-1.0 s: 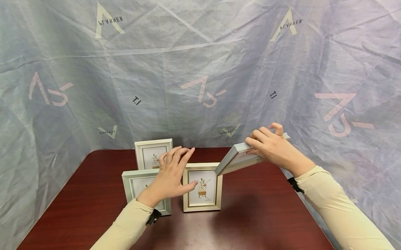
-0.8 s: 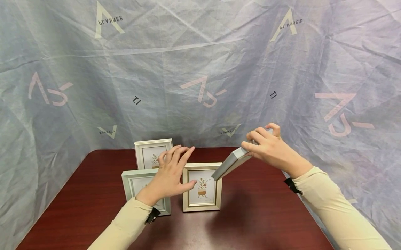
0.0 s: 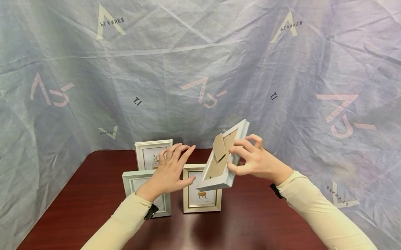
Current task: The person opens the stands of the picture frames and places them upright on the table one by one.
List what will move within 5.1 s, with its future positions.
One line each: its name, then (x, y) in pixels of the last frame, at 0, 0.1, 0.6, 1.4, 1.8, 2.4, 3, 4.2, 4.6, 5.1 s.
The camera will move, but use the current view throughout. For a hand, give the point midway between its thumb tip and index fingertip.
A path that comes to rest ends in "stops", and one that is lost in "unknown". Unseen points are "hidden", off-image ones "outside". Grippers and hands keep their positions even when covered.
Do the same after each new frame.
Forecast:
silver picture frame: (224, 156) (220, 158) (206, 172) (204, 175) (203, 176) (206, 172) (205, 173) (212, 161) (213, 151) (215, 150)
left hand: (195, 163) (195, 161) (197, 160) (195, 164) (194, 164) (188, 161) (188, 160) (178, 150) (182, 150) (191, 153)
right hand: (236, 159) (232, 163) (220, 186) (218, 191) (218, 190) (219, 185) (218, 185) (221, 154) (227, 143) (230, 143)

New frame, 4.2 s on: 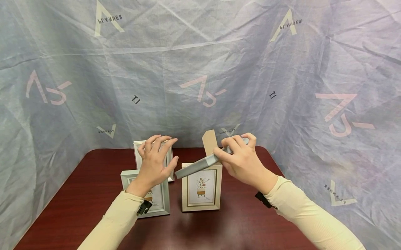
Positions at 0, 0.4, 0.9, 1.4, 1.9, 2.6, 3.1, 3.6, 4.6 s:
silver picture frame: (212, 160) (212, 150) (214, 149) (224, 148) (235, 144) (223, 157) (218, 166) (231, 164) (250, 182)
left hand: (177, 149) (181, 149) (190, 152) (198, 150) (206, 138) (200, 137) (197, 147) (210, 143) (237, 159)
right hand: (220, 153) (226, 142) (229, 142) (239, 141) (254, 136) (243, 143) (239, 154) (253, 155) (275, 177)

